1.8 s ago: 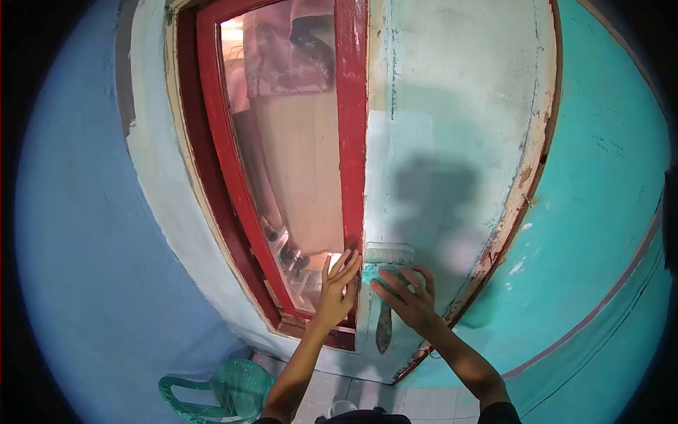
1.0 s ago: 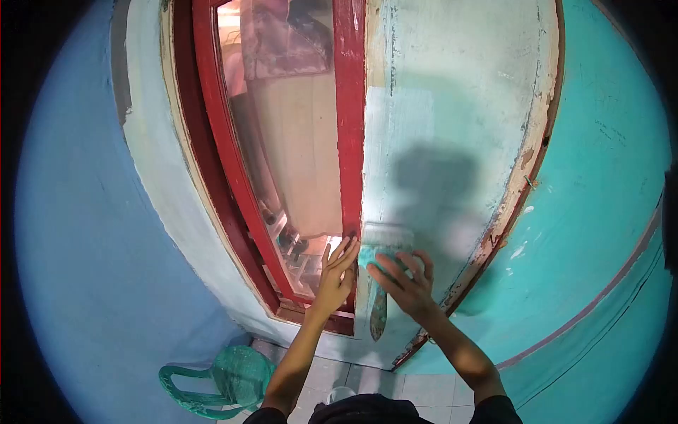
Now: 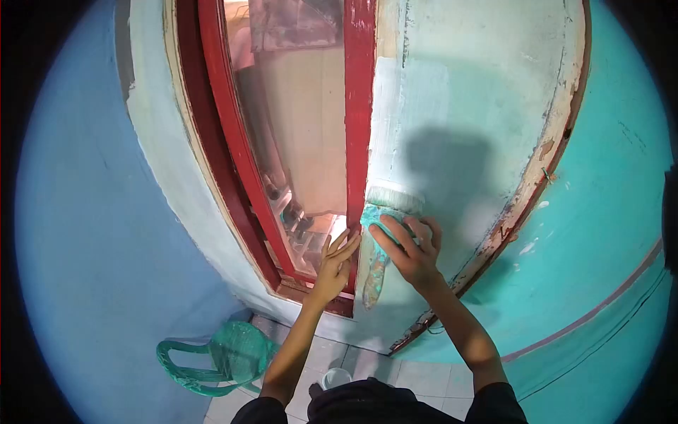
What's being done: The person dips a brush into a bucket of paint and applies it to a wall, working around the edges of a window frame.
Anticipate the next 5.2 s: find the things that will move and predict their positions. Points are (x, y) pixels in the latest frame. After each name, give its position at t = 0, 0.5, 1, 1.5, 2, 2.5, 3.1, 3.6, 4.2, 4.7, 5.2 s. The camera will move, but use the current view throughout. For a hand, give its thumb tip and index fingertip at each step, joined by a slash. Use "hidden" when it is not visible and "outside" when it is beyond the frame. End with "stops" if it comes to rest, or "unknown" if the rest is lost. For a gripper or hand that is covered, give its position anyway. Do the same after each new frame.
wide paintbrush with turquoise paint stains: (386, 232) (375, 283) (371, 281) (377, 259) (367, 301) (369, 280) (376, 268) (370, 294) (369, 306) (378, 270) (373, 289)
left hand: (346, 258)/(361, 232) (342, 271)/(353, 247) (341, 285)/(346, 257) (346, 288)/(350, 265) (341, 288)/(346, 265) (338, 288)/(342, 265) (337, 297)/(340, 274) (330, 303)/(331, 284) (353, 295)/(350, 269) (351, 301)/(350, 278) (349, 305)/(352, 277)
right hand: (383, 234)/(375, 226) (376, 285)/(364, 278) (376, 282)/(362, 275) (382, 259)/(367, 247) (373, 300)/(359, 294) (378, 274)/(361, 268) (385, 273)/(364, 264) (375, 297)/(359, 284) (378, 306)/(361, 294) (386, 272)/(369, 258) (379, 288)/(360, 277)

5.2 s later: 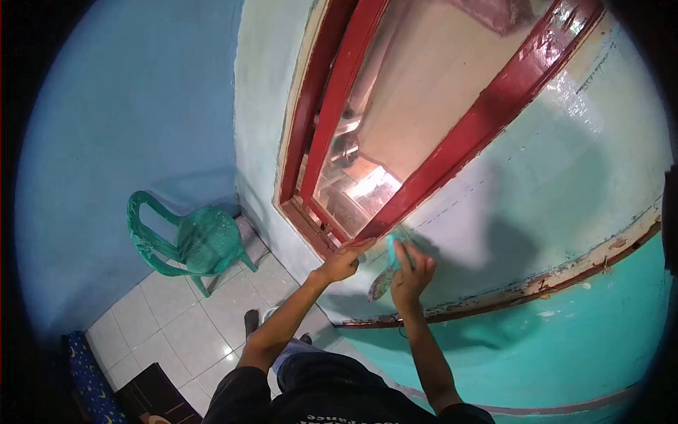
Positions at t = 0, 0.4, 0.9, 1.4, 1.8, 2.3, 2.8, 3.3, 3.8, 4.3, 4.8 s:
wide paintbrush with turquoise paint stains: (396, 260) (371, 268) (405, 250) (411, 252) (368, 278) (322, 328) (343, 331) (568, 157) (482, 201) (390, 265) (352, 302)
left hand: (352, 260)/(374, 236) (352, 257)/(374, 237) (351, 257)/(374, 237) (351, 257)/(375, 239) (340, 261)/(365, 242) (297, 302)/(311, 290) (309, 326)/(316, 312) (419, 196)/(433, 173) (405, 202)/(423, 181) (362, 240)/(385, 224) (327, 282)/(338, 265)
right hand: (401, 263)/(393, 241) (377, 273)/(367, 256) (411, 253)/(403, 237) (419, 253)/(409, 232) (375, 282)/(369, 263) (324, 330)/(321, 315) (349, 332)/(343, 318) (561, 156)/(570, 134) (478, 205)/(479, 189) (389, 268)/(386, 255) (356, 305)/(350, 295)

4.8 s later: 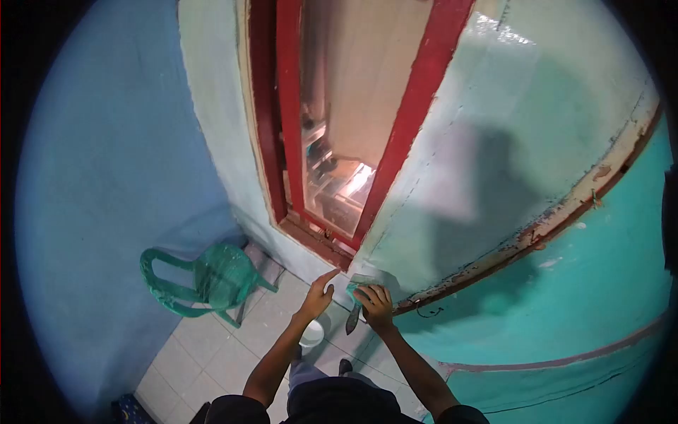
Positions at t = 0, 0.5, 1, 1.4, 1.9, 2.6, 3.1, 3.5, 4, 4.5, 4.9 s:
wide paintbrush with turquoise paint stains: (359, 297) (342, 340) (317, 341) (313, 332) (315, 331) (311, 332) (311, 336) (310, 336) (310, 338) (314, 344) (315, 343)
left hand: (332, 285)/(338, 267) (312, 342)/(311, 329) (307, 353)/(305, 342) (299, 344)/(298, 336) (298, 336)/(296, 324) stops
right hand: (365, 299)/(356, 291) (346, 341)/(337, 331) (318, 343)/(313, 336) (315, 334)/(310, 328) (316, 335)/(313, 330) (314, 336)/(307, 330) (314, 338)/(308, 333) (314, 338)/(307, 334) (313, 342)/(307, 338) (318, 349)/(310, 344) (317, 347)/(310, 341)

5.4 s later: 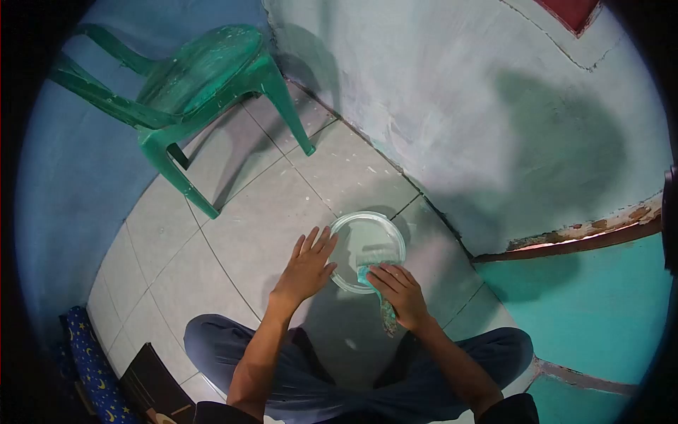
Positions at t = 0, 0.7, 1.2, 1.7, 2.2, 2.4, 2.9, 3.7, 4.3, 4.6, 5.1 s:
wide paintbrush with turquoise paint stains: (380, 283) (378, 289) (374, 290) (379, 287) (431, 246) (435, 238) (509, 182) hidden hidden hidden hidden
right hand: (381, 294)/(368, 272) (384, 299)/(366, 281) (376, 304)/(362, 283) (379, 300)/(368, 280) (426, 253)/(422, 232) (430, 245)/(425, 224) (492, 187)/(501, 164) unknown

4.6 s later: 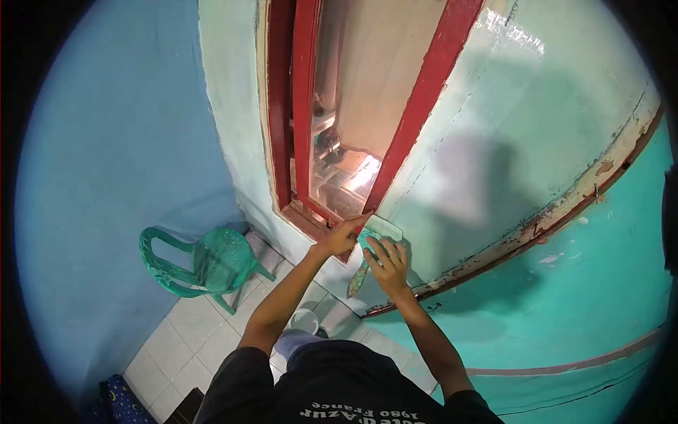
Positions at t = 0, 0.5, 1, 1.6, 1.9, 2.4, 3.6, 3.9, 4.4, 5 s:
wide paintbrush with turquoise paint stains: (373, 250) (366, 256) (364, 257) (371, 246) (358, 262) (373, 242) (384, 244) (372, 251) (388, 236) (383, 240)
left hand: (352, 235)/(373, 209) (351, 231)/(374, 207) (349, 233)/(372, 209) (341, 242)/(360, 221) (337, 247)/(352, 227) (329, 246)/(346, 227) (350, 236)/(368, 214) (350, 241)/(367, 215) (346, 235)/(368, 217) (353, 203)/(375, 185)
right hand: (370, 252)/(368, 248) (365, 261)/(363, 256) (364, 259)/(362, 254) (370, 244)/(370, 243) (359, 262)/(356, 256) (374, 239)/(372, 237) (384, 244)/(381, 240) (374, 249)/(371, 247) (393, 235)/(386, 228) (385, 244)/(381, 231)

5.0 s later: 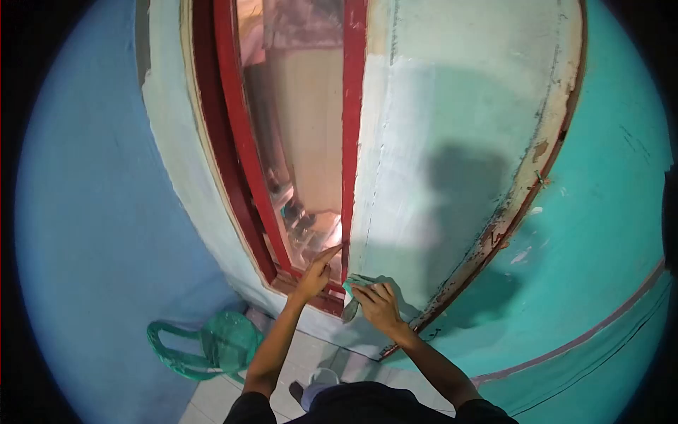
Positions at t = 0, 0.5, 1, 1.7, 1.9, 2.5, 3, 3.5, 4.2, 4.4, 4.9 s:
wide paintbrush with turquoise paint stains: (358, 293) (374, 218) (393, 189) (447, 227) (419, 261) (466, 205) (407, 295) (392, 302) (392, 311) (403, 315) (391, 323)
left hand: (325, 266)/(339, 244) (335, 237)/(346, 215) (332, 214)/(344, 187) (340, 239)/(347, 210) (339, 238)/(347, 209) (338, 242)/(342, 210) (340, 260)/(342, 228) (342, 274)/(345, 247) unknown
right hand: (361, 295)/(354, 285) (381, 217)/(370, 203) (387, 197)/(380, 194) (438, 232)/(443, 237) (415, 266)/(409, 248) (464, 204)/(454, 188) (408, 299)/(396, 287) (398, 302)/(383, 291) (398, 310)/(383, 296) (405, 318)/(392, 304) (397, 321)/(386, 310)

